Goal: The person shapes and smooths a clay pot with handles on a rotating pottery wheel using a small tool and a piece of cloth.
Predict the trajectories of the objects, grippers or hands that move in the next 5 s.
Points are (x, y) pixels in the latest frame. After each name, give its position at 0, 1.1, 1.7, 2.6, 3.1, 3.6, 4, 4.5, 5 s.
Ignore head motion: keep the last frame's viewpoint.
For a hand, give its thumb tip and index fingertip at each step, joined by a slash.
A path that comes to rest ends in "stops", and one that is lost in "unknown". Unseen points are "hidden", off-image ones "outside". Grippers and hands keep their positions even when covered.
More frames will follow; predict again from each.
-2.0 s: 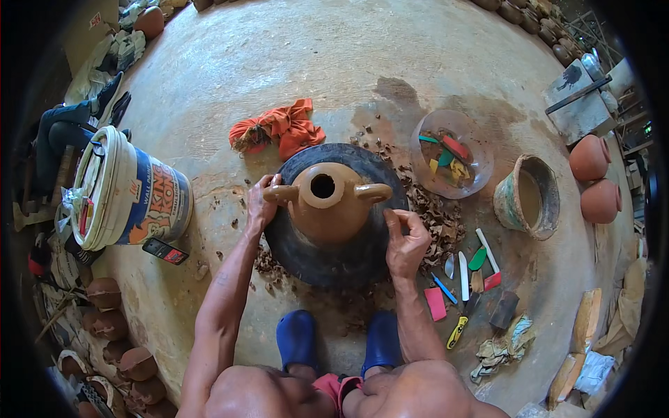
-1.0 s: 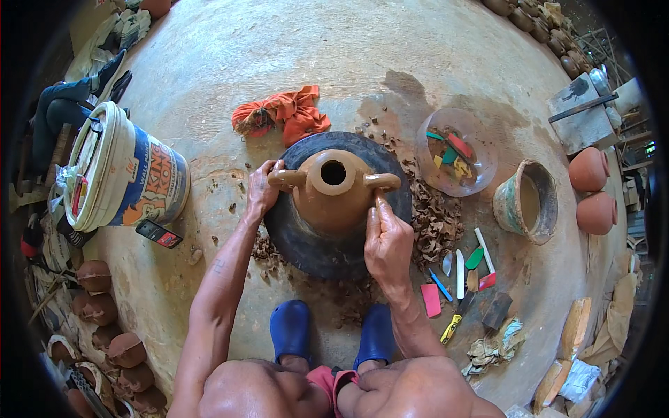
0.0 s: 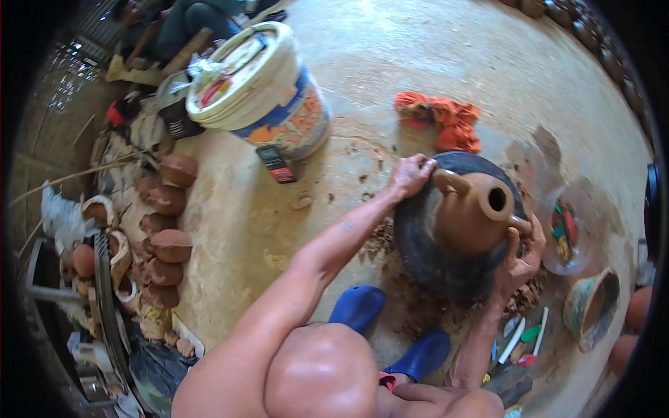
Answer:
brown two-handled clay pot: (475, 212) (480, 216) (481, 224) (445, 218) (443, 218) (438, 218) (427, 212) (438, 217) (441, 218)
left hand: (436, 161)/(428, 162) (417, 218)/(401, 193) (430, 209)/(416, 193) (435, 188)/(428, 175) (432, 191)/(424, 178) stops
right hand: (529, 228)/(531, 216) (539, 279)/(539, 284) (462, 235)/(458, 194) (453, 225)/(470, 200) (448, 234)/(470, 203) (444, 235)/(465, 207) (447, 209)/(451, 187) (461, 166)/(475, 163) (463, 165)/(479, 162)

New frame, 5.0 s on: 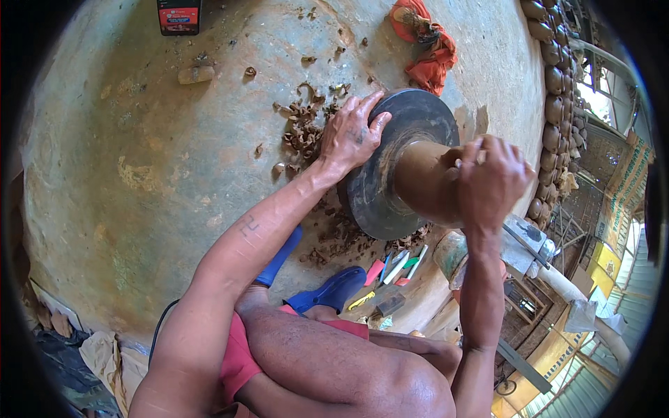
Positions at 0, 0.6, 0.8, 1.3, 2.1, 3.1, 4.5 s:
brown two-handled clay pot: (431, 183) (440, 183) (439, 181) (445, 185) (438, 182) (442, 185) (434, 180)
left hand: (385, 115)/(376, 93) (387, 113)/(378, 90) (380, 120)/(370, 98) (372, 128)/(359, 104) (374, 124)/(362, 101) (387, 108)/(378, 89) (377, 118)/(368, 98)
right hand: (468, 137)/(481, 146) (495, 159)/(500, 167) (427, 205)/(453, 174) (391, 190)/(442, 175) (462, 177)/(479, 174) (462, 176)/(471, 166) (435, 208)/(454, 178)

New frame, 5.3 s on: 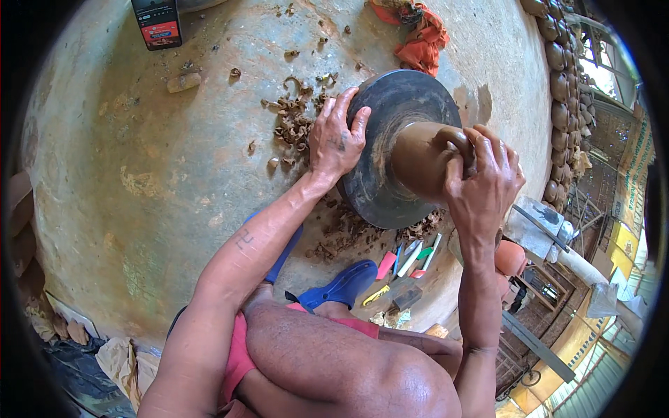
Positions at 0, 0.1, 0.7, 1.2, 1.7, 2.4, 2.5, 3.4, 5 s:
brown two-handled clay pot: (429, 160) (428, 159) (430, 158) (443, 161) (442, 156) (448, 160) (445, 160) (444, 163) (452, 168)
left hand: (366, 109)/(353, 89) (367, 107)/(354, 87) (352, 107)/(342, 90) (399, 89)/(381, 66) (399, 98)/(369, 69) (387, 85)/(366, 76) (393, 92)/(365, 76) (374, 111)/(352, 84) (363, 108)/(350, 84)
right hand: (457, 153)/(468, 137) (461, 152)/(471, 134) (488, 195)/(485, 197) (408, 158)/(414, 133) (388, 157)/(414, 133) (385, 161)/(422, 136) (382, 161)/(425, 142) (378, 184)/(413, 167) (389, 177)/(430, 158)

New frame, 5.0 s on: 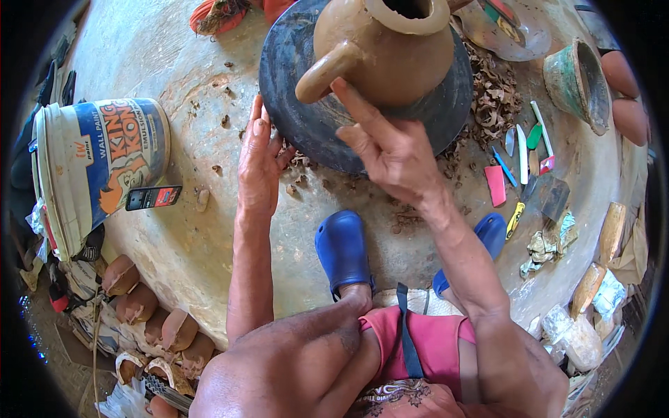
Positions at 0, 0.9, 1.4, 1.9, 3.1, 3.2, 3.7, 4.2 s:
brown two-handled clay pot: (383, 48) (372, 48) (381, 47) (380, 43) (377, 47) (378, 51) (382, 43) (375, 37)
left hand: (254, 121)/(260, 98) (258, 131)/(260, 107) (272, 141)/(264, 115) (285, 140)/(266, 124) (308, 146)/(278, 132) (307, 146)/(279, 132) (299, 137)/(273, 122) (283, 122)/(262, 108)
right hand: (339, 133)/(329, 82) (342, 130)/(358, 102) (333, 137)/(352, 80) (387, 58)/(456, 26) (400, 100)/(474, 69) (437, 100)/(479, 79) (408, 50)/(441, 5) (382, 31)/outside

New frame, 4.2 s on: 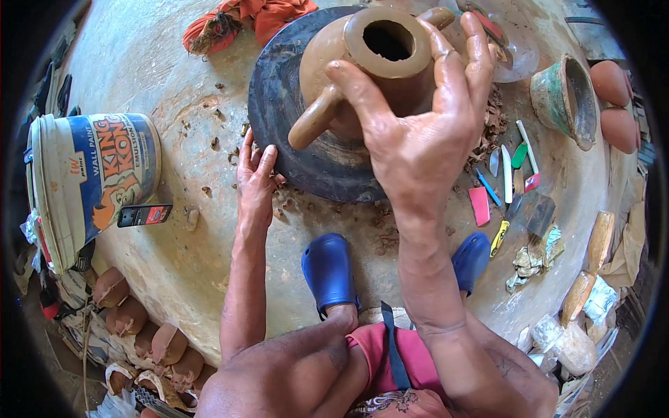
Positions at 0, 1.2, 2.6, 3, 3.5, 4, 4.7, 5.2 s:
brown two-handled clay pot: (366, 71) (367, 76) (362, 77) (363, 78) (371, 78) (363, 75) (353, 81) (353, 81)
round black pottery wheel: (353, 104) (355, 103) (348, 104) (347, 106) (352, 106) (351, 105) (339, 106) (334, 114)
left hand: (273, 145)/(252, 128) (250, 90)/(251, 81) (246, 90)/(251, 85) (242, 93)/(249, 88) (245, 90)/(250, 86) (242, 93)/(250, 88) (232, 108)/(234, 104) (232, 123)/(231, 120)
right hand: (373, 65)/(434, 19) (437, 73)/(480, 57) (493, 75)/(471, 69) (488, 71)/(452, 57) (480, 81)/(485, 67) (449, 87)/(432, 62) (467, 96)/(464, 87) (568, 116)/(566, 109)

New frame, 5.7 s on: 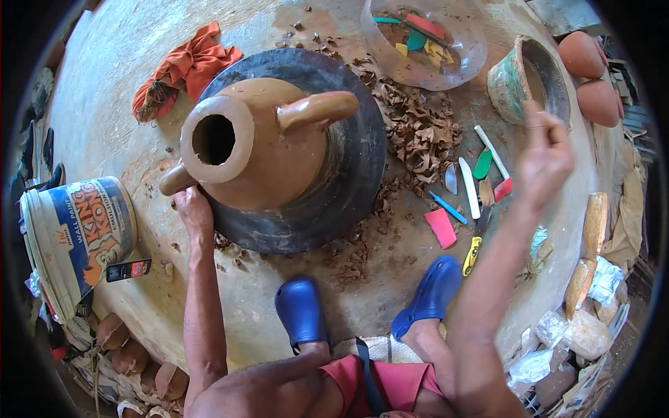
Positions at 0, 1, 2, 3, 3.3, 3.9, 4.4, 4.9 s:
brown two-handled clay pot: (254, 144) (265, 139) (266, 137) (269, 137) (265, 139) (267, 142) (273, 133) (268, 137)
left hand: (193, 178)/(195, 170) (194, 168)/(197, 159) (195, 159)/(202, 150) (195, 161)/(199, 151) (194, 160)/(197, 150) stops
right hand: (532, 106)/(533, 111) (351, 163)/(344, 127) (338, 119)/(344, 99) (370, 149)/(349, 108) (353, 156)/(333, 115) (354, 165)/(342, 105) (359, 166)/(343, 118) (369, 148)/(373, 134)

